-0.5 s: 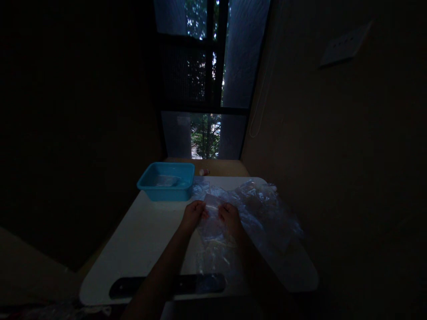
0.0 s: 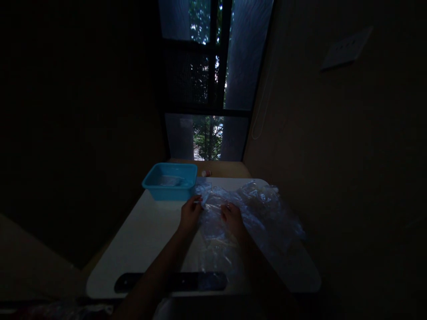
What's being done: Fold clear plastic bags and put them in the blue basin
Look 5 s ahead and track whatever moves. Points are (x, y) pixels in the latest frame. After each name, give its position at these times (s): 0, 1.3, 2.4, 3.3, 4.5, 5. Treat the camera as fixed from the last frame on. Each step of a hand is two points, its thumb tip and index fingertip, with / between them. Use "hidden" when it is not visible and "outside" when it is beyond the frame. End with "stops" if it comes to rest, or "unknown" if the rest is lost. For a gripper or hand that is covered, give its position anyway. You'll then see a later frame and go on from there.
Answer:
blue plastic basin: (170, 181) (187, 193) (198, 197) (198, 197) (179, 188) (166, 185)
clear plastic bag: (212, 205) (225, 187) (190, 196) (190, 197) hidden hidden
left hand: (201, 201)/(202, 196) (165, 197)/(161, 188) (176, 202)/(170, 192) (175, 202)/(170, 191) (155, 191)/(159, 187) (138, 185)/(137, 178)
right hand: (222, 205)/(224, 214) (228, 196)/(230, 195) (190, 192)/(194, 193) (194, 195)/(195, 201) (225, 202)/(222, 200) (216, 203)/(213, 203)

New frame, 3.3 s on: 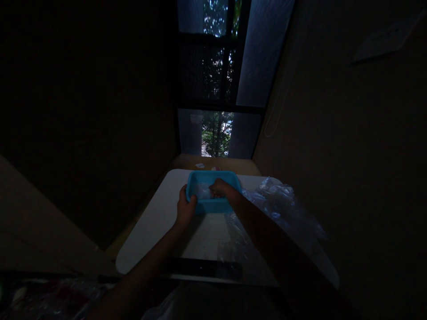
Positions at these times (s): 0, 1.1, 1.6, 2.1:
blue plastic basin: (213, 191) (195, 182) (183, 178) (183, 179)
left hand: (193, 195)/(188, 185) (174, 184)/(177, 180) (159, 177)/(158, 170) (209, 204)/(216, 198)
right hand: (210, 190)/(210, 195) (240, 198)/(236, 196) (230, 199)/(227, 199) (240, 203)/(235, 197)

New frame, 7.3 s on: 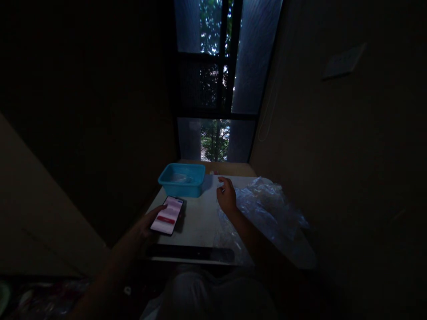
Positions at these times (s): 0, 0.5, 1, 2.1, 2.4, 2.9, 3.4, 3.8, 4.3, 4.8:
smartphone with lit screen: (167, 216) hidden hidden (166, 226) stops
clear plastic bag: (228, 220) (228, 220) (228, 220) (228, 220) (228, 220) (228, 220) (229, 195) (228, 190) (225, 182) (225, 179)
right hand: (221, 189)/(217, 179) (229, 192)/(226, 182) (237, 194)/(233, 185) (231, 202)/(231, 197) (231, 202)/(231, 201) (230, 202)/(231, 200) (229, 199)/(229, 195) (230, 192)/(229, 187) (227, 188)/(228, 183) (226, 189)/(226, 192)

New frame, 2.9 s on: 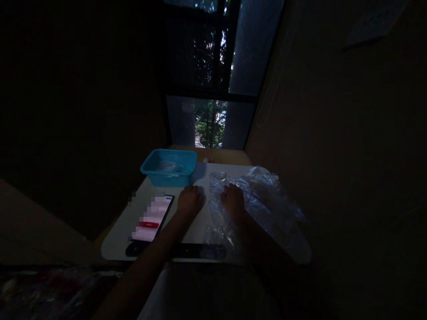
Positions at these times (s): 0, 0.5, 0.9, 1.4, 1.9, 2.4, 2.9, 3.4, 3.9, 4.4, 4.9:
clear plastic bag: (218, 200) (222, 189) (221, 182) (218, 174) (218, 170) (219, 167) (220, 166) (220, 166) (220, 170) stops
left hand: (200, 195)/(198, 191) (211, 182)/(210, 179) (212, 183)/(212, 174) (210, 175)/(209, 174) (212, 177)/(212, 180) (211, 176)/(211, 178) (212, 177)/(212, 179) (211, 176)/(212, 178) (209, 177)/(209, 178) stops
right hand: (224, 193)/(224, 191) (223, 190)/(223, 186) (224, 182)/(223, 177) (221, 178)/(221, 172) (219, 180)/(219, 183) (220, 179)/(220, 182) (220, 179)/(220, 182) stops

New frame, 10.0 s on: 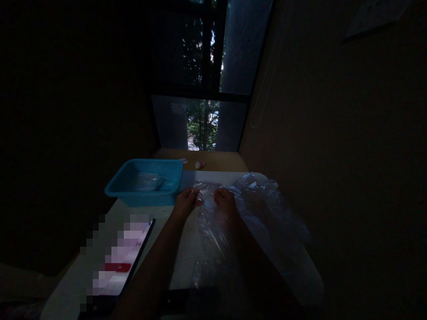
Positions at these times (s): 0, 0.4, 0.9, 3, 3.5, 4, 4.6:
blue plastic basin: (145, 181) (145, 181) (145, 181) (177, 189) (179, 189) (176, 189) (155, 182)
clear plastic bag: (207, 196) (207, 196) (207, 194) hidden (170, 188) (166, 189) (166, 189)
left hand: (199, 190)/(197, 196) (200, 191)/(198, 196) (200, 190)/(200, 193) (151, 190)/(155, 178) (151, 189)/(153, 177) unknown

